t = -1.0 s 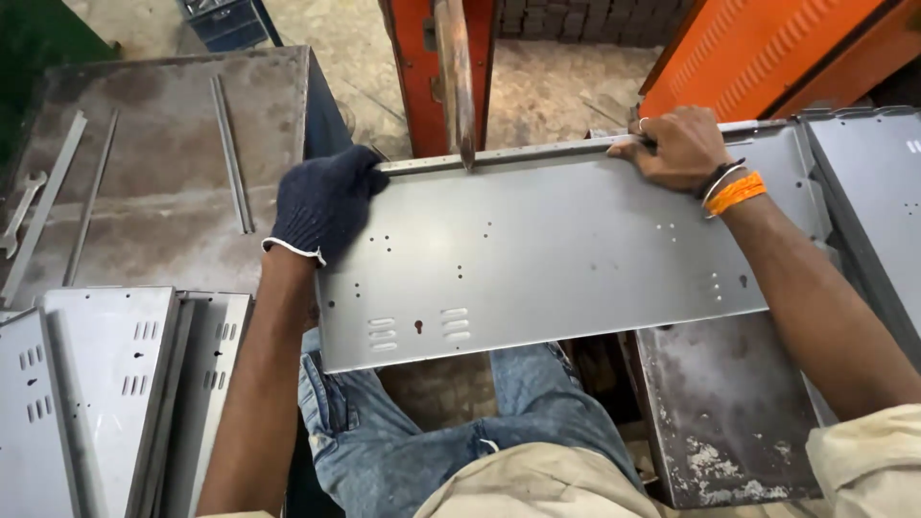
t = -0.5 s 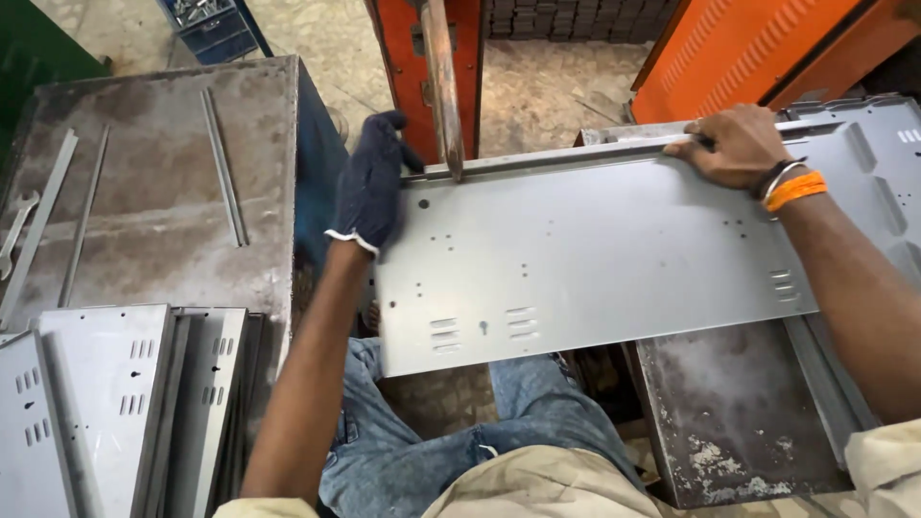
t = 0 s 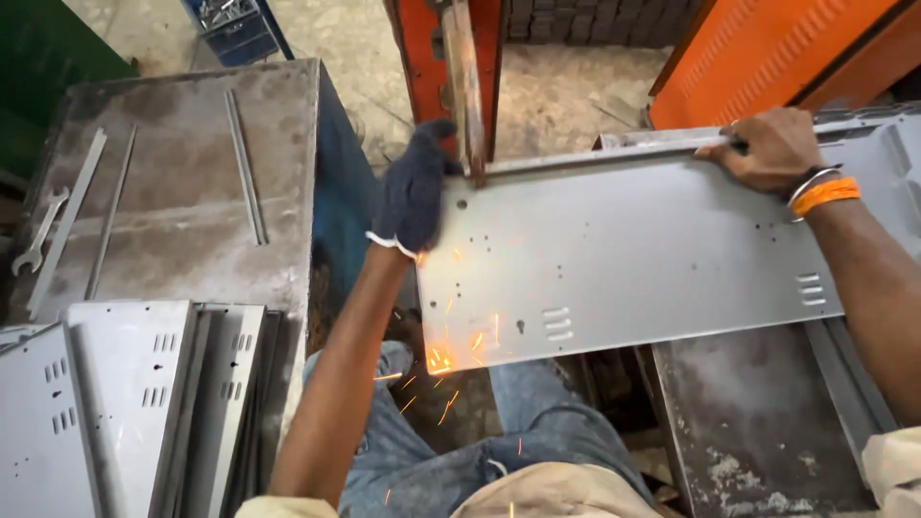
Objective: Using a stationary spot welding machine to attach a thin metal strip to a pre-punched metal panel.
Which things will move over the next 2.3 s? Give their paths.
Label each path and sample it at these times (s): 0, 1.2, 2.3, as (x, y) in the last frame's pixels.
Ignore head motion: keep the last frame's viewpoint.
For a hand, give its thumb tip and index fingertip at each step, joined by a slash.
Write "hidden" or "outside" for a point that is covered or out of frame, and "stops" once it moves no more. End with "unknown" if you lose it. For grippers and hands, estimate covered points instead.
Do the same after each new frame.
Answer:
pre-punched grey metal panel: (676, 250) (377, 277) (288, 322)
thin metal strip: (648, 150) (355, 177) (278, 211)
left hand: (443, 141)/(444, 128) (419, 177)/(406, 173) (335, 210)/(315, 206)
right hand: (698, 152)/(726, 142) (520, 153)/(530, 156) (514, 170)/(490, 160)

